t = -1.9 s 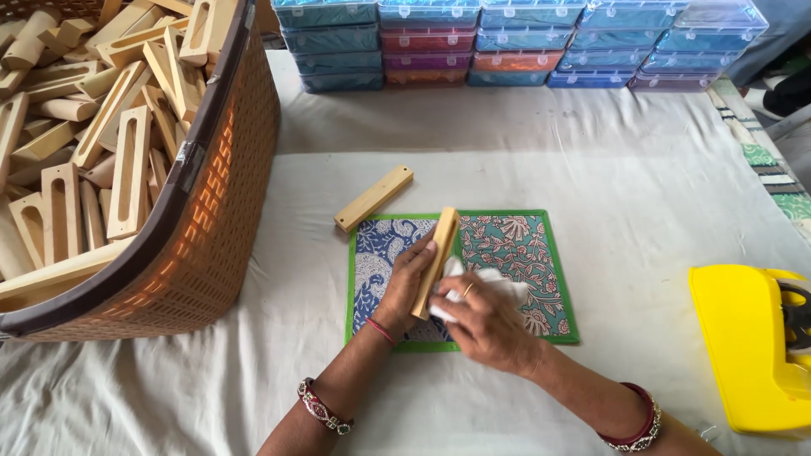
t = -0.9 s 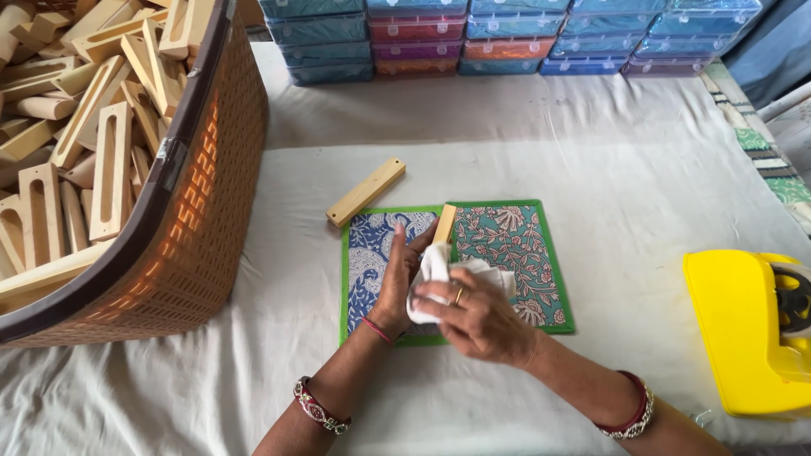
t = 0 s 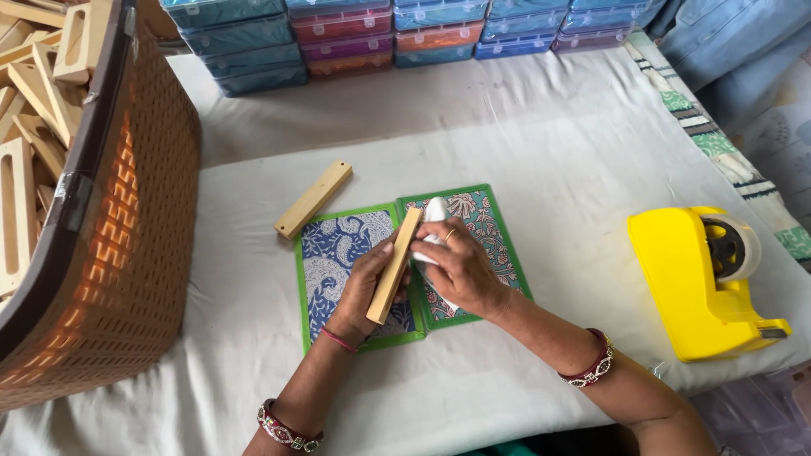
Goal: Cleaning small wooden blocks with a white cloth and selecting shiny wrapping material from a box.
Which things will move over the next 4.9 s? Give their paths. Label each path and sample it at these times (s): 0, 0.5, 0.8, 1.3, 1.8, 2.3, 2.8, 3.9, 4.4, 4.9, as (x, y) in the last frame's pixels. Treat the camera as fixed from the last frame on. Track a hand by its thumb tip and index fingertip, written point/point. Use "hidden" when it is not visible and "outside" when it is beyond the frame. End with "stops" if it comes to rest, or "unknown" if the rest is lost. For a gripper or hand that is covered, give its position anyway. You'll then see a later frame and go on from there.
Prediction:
slotted wooden block: (394, 265) (381, 259) (399, 264) (401, 257) (412, 253) (411, 245) (411, 239) (405, 238) (374, 229) (387, 247)
white cloth: (432, 246) (402, 258) (420, 236) (405, 239) (447, 258) (432, 262) (435, 253) (429, 253) (418, 289) (402, 270)
left hand: (390, 247)/(406, 230) (352, 233)/(394, 227) (375, 238)/(402, 230) (358, 240)/(400, 237) (356, 231)/(402, 221) (401, 266)/(404, 248) (404, 263)/(402, 239) (410, 262)/(400, 231) (365, 231)/(374, 218) (366, 231)/(396, 238)
right hand: (434, 256)/(417, 243) (394, 300)/(375, 281) (414, 244)/(405, 223) (388, 315)/(386, 265) (433, 223)/(438, 200) (432, 239)/(423, 215) (439, 234)/(422, 211) (435, 236)/(412, 214) (397, 276)/(412, 265) (394, 285)/(391, 244)

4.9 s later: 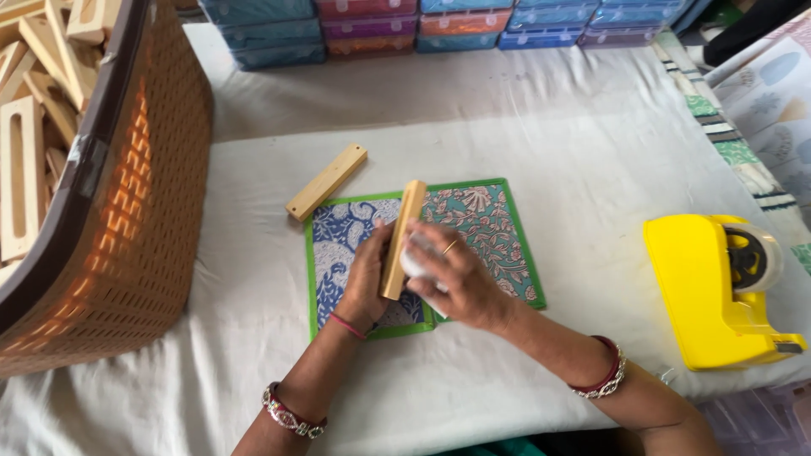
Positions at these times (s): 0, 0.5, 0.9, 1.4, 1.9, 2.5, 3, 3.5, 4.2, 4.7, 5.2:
slotted wooden block: (403, 239) (418, 254) (426, 260) (432, 238) (431, 235) (432, 229) (433, 237) (427, 242) (433, 230) stops
white cloth: (419, 265) (453, 260) (462, 260) (461, 253) (434, 254) (420, 248) (458, 256) (447, 261) (456, 255) (452, 264) (425, 276)
left hand: (384, 222)/(413, 231) (413, 245)/(429, 240) (413, 244)/(431, 241) (420, 267)/(420, 235) (418, 270)/(420, 236) (416, 267)/(421, 234) (426, 263)/(426, 227) (419, 271)/(424, 236) (408, 234)/(421, 225) (406, 232)/(423, 232) (379, 227)/(420, 230)
right hand: (410, 279)/(410, 237) (443, 239)/(443, 218) (454, 225)/(453, 206) (469, 215)/(483, 192) (435, 261)/(418, 231) (434, 271)/(418, 252) (471, 228)/(459, 206) (452, 249)/(434, 227) (464, 231)/(454, 219) (462, 234)/(453, 219) (425, 277)/(406, 256)

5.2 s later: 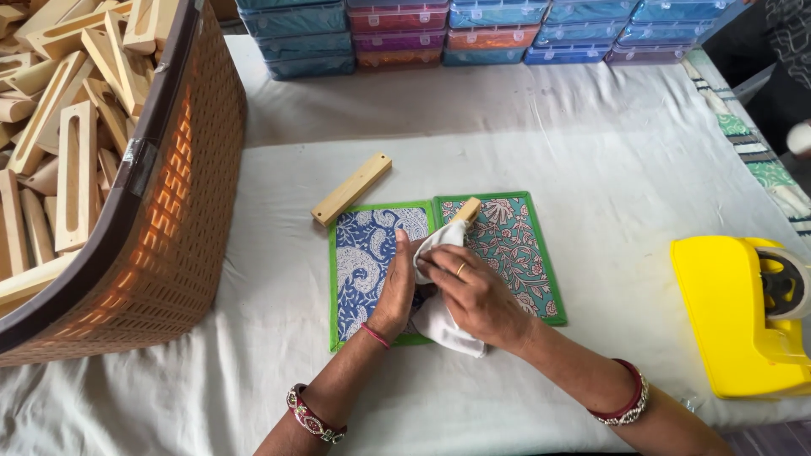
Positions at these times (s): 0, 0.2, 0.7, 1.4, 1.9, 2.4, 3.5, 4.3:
slotted wooden block: (449, 237) (444, 250) (440, 240) (432, 236) (453, 243) (442, 243) (430, 253) (376, 174)
white cloth: (442, 285) (458, 278) (472, 262) (452, 285) (489, 260) (464, 264) (446, 290) (472, 273)
left hand: (399, 234)/(438, 238) (426, 240)/(436, 253) (423, 241)/(433, 232) (409, 229)/(432, 231) (432, 239)/(450, 232) (420, 234)/(447, 255) (419, 236)/(440, 256) (385, 168)/(403, 180)
right hand: (443, 285)/(424, 264) (464, 254)/(448, 232) (486, 230)/(470, 214) (464, 270)/(445, 258) (501, 215)/(497, 193) (467, 234)/(481, 190) (456, 280)/(426, 274) (481, 233)/(478, 213)

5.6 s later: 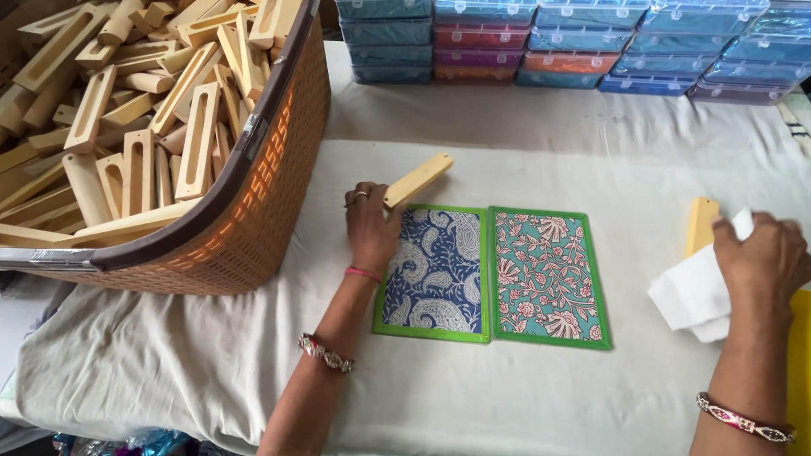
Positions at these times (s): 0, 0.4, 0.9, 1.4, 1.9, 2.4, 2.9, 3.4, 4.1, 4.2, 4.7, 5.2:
slotted wooden block: (699, 241) (702, 225) stops
slotted wooden block: (418, 181) (514, 254) (522, 253) (527, 246) (523, 235) (527, 235) (517, 234) (525, 234) (526, 235) (526, 234) (519, 231) (518, 225)
white cloth: (698, 286) (570, 250) (618, 258) (556, 260) (622, 248) (553, 273) (584, 268) (567, 271) (591, 267) (574, 275) (525, 249) (529, 247)
left hand: (404, 209)/(392, 195) (491, 274)/(481, 251) (487, 274)/(480, 249) (480, 272)/(482, 230) (491, 258)/(482, 237) (482, 261)/(488, 238) (490, 262)/(488, 228) (486, 267)/(495, 231) (490, 271)/(495, 233) (487, 270)/(495, 233) (485, 261)/(483, 229) (491, 244)/(486, 230)
right hand: (707, 234)/(738, 242) (530, 244)/(547, 219) (548, 262)/(538, 247) (505, 284)/(488, 254) (572, 234)/(563, 208) (493, 275)/(486, 259) (564, 234)/(557, 215) (534, 257)/(544, 226) (540, 249)/(538, 231) (519, 263)/(515, 244) (508, 263)/(491, 232) (515, 260)/(505, 220)

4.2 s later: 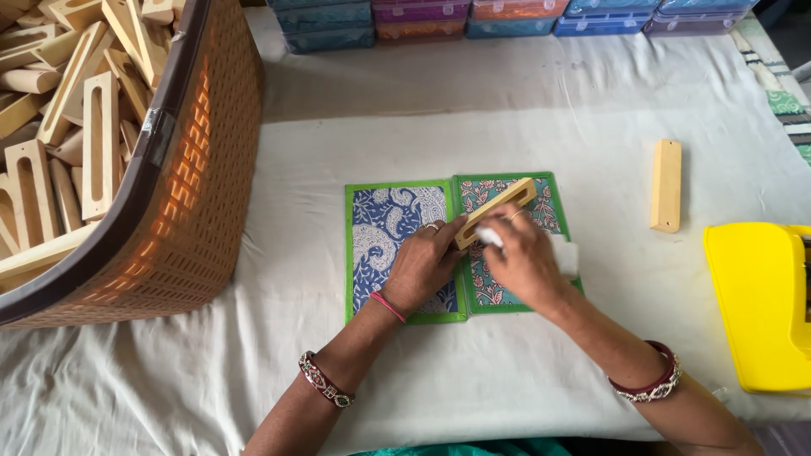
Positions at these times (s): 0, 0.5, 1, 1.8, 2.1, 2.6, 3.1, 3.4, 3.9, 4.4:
slotted wooden block: (494, 212) (487, 209) (486, 203) (476, 200) (473, 205) (474, 206) (468, 230) (463, 243) (456, 262) (438, 228)
white cloth: (545, 251) (494, 229) (498, 228) (476, 231) (510, 242) (514, 245) (498, 243) (488, 244) (490, 254) (478, 256)
left hand: (458, 255)/(462, 216) (455, 247)/(450, 212) (459, 228)/(453, 213) (449, 230)/(443, 203) (457, 238)/(450, 204) (459, 236)/(453, 204) (471, 248)/(469, 207) (476, 262)/(483, 212) (443, 225)/(472, 215) (430, 217)/(445, 211)
right hand: (489, 244)/(484, 225) (478, 245)/(458, 215) (486, 242)/(471, 202) (478, 238)/(459, 211) (513, 210)/(505, 177) (515, 216)/(500, 187) (508, 247)/(500, 211) (479, 259)/(472, 246) (480, 245)/(479, 205) (449, 298)/(440, 273)

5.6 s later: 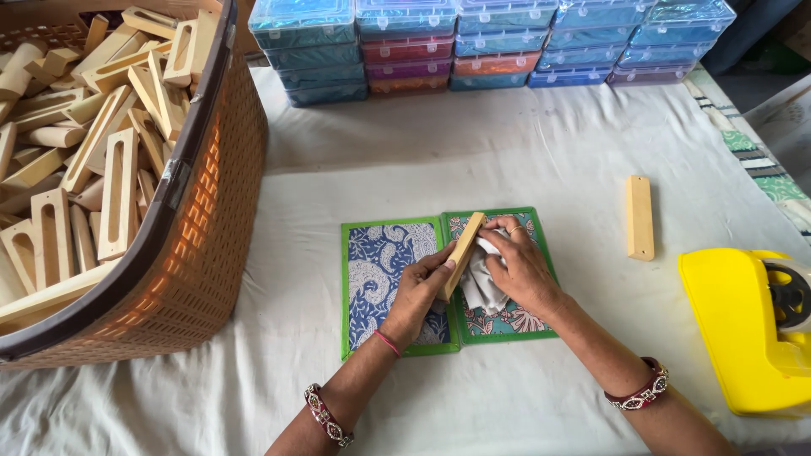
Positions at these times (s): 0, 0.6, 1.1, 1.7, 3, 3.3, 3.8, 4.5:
slotted wooden block: (460, 256) (451, 252) (460, 247) (462, 244) (459, 238) (461, 236) (464, 241) (444, 249)
white cloth: (482, 276) (457, 311) (454, 300) (446, 272) (459, 291) (464, 281) (487, 269) (467, 301)
left hand: (452, 263)/(454, 245) (428, 246)/(445, 247) (425, 247)/(447, 269) (434, 283)/(429, 224) (442, 280)/(443, 235) (441, 274)/(433, 229) (447, 272)/(432, 227) (427, 257)/(444, 217)
right hand: (492, 255)/(480, 230) (462, 297)/(446, 269) (460, 282)/(443, 251) (462, 287)/(439, 258) (469, 269)/(457, 253) (480, 276)/(458, 262) (503, 238)/(489, 217) (472, 262)/(469, 233)

